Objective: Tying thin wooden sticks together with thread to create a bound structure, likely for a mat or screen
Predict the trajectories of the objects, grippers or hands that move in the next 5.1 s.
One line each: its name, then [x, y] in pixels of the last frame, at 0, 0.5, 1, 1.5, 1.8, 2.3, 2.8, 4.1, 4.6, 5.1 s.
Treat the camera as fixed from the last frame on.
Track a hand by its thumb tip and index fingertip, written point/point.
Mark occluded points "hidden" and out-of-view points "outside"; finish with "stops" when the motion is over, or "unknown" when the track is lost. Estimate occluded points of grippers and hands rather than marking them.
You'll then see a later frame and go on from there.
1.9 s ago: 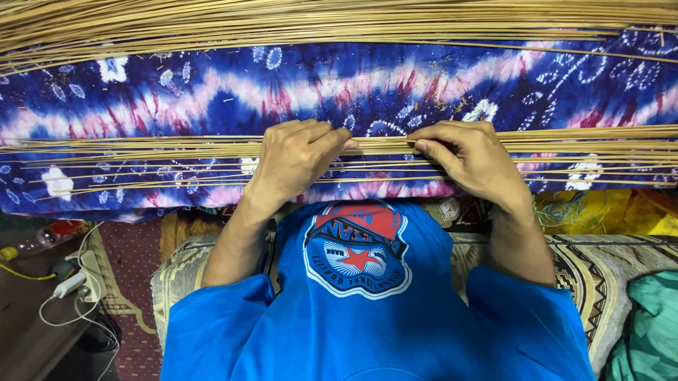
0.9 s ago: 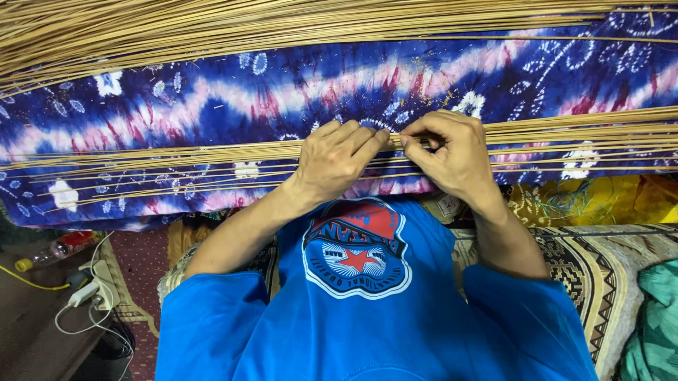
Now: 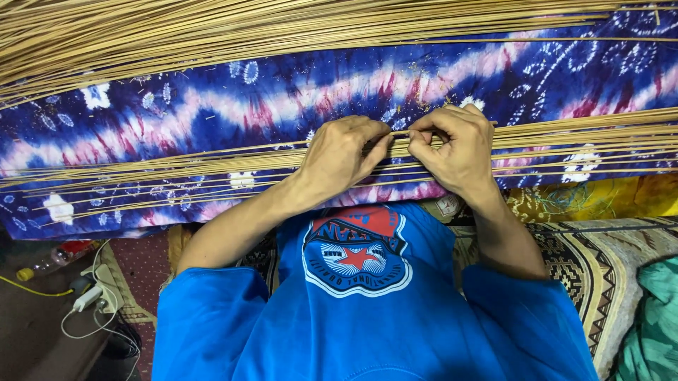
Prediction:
single thin wooden stick: [398, 132] [403, 129] [408, 127] [412, 130] [410, 126] [407, 126] [405, 129] [417, 134] [418, 136] hidden
left hand: [387, 139]/[388, 134] [390, 132]/[393, 130] [394, 131]/[395, 128] [399, 131]/[398, 130] [395, 130]/[393, 127] [391, 133]/[392, 124] [398, 137]/[393, 131] [401, 153]/[402, 152] [403, 152]/[407, 148] [409, 153]/[410, 155]
right hand: [410, 130]/[416, 132] [425, 130]/[421, 127] [421, 127]/[423, 124] [437, 129]/[433, 129] [432, 125]/[426, 126] [424, 114]/[423, 113] [419, 129]/[415, 126] [429, 143]/[429, 149] stops

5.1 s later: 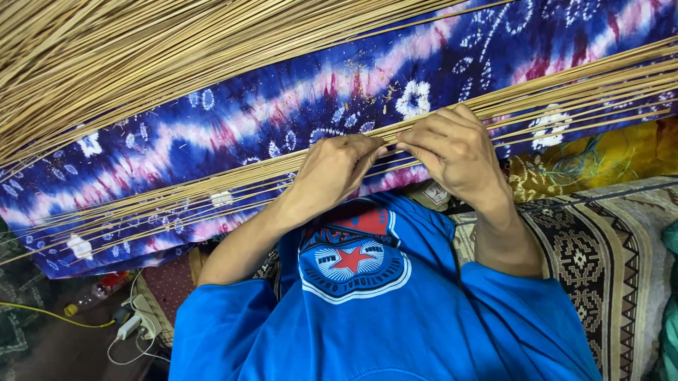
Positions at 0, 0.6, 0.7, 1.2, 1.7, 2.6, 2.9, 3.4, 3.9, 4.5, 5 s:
small bundle of thin wooden sticks: [352, 151] [351, 146] [351, 144] [346, 144] [349, 145] [349, 148] [349, 148] [349, 148] [338, 146] [334, 143] [333, 141]
left hand: [381, 150]/[385, 152] [353, 144]/[354, 143] [337, 145]/[340, 141] [323, 146]/[327, 144] [267, 146]/[273, 141] [358, 132]/[368, 125] [355, 135]/[364, 128] [354, 134]/[362, 130] [313, 145]/[316, 143] [288, 151]/[292, 147] [318, 148]/[323, 142]
right hand: [403, 141]/[404, 141] [412, 133]/[411, 130] [427, 124]/[425, 120] [413, 125]/[413, 122] [480, 105]/[481, 98] [425, 103]/[425, 96] [425, 102]/[429, 101] [441, 94]/[431, 99] [456, 85]/[451, 85] [417, 91]/[428, 92] [385, 114]/[404, 115]

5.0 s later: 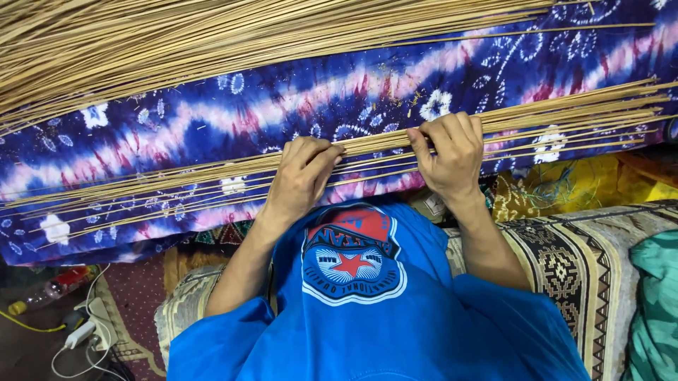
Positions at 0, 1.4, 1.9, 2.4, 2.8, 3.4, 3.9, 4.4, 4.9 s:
small bundle of thin wooden sticks: [355, 149] [296, 206] stops
large pile of thin wooden sticks: [318, 23] outside outside outside outside outside outside outside outside
left hand: [337, 155]/[343, 150] outside outside outside outside [294, 28]/[279, 15] [286, 25]/[281, 25] [280, 26]/[280, 31] [273, 32]/[276, 33]
right hand: [407, 128]/[422, 131] outside outside outside outside [337, 13]/[333, 5] [335, 14]/[329, 10] [333, 22]/[325, 18] [335, 22]/[328, 18]

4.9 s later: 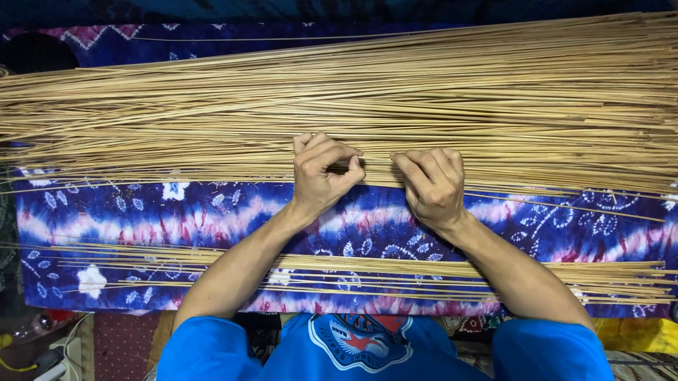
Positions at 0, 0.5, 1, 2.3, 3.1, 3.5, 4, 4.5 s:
left hand: [357, 157]/[360, 159] [361, 157]/[360, 159] [364, 158]/[360, 160] [372, 169]/[371, 167] [373, 172]/[372, 167] [370, 172]/[371, 171] [367, 172]/[372, 170] [363, 173]/[372, 172]
right hand: [399, 162]/[394, 158] [402, 162]/[393, 158] [401, 163]/[392, 158] [387, 169]/[382, 164] [387, 171]/[384, 168] stops

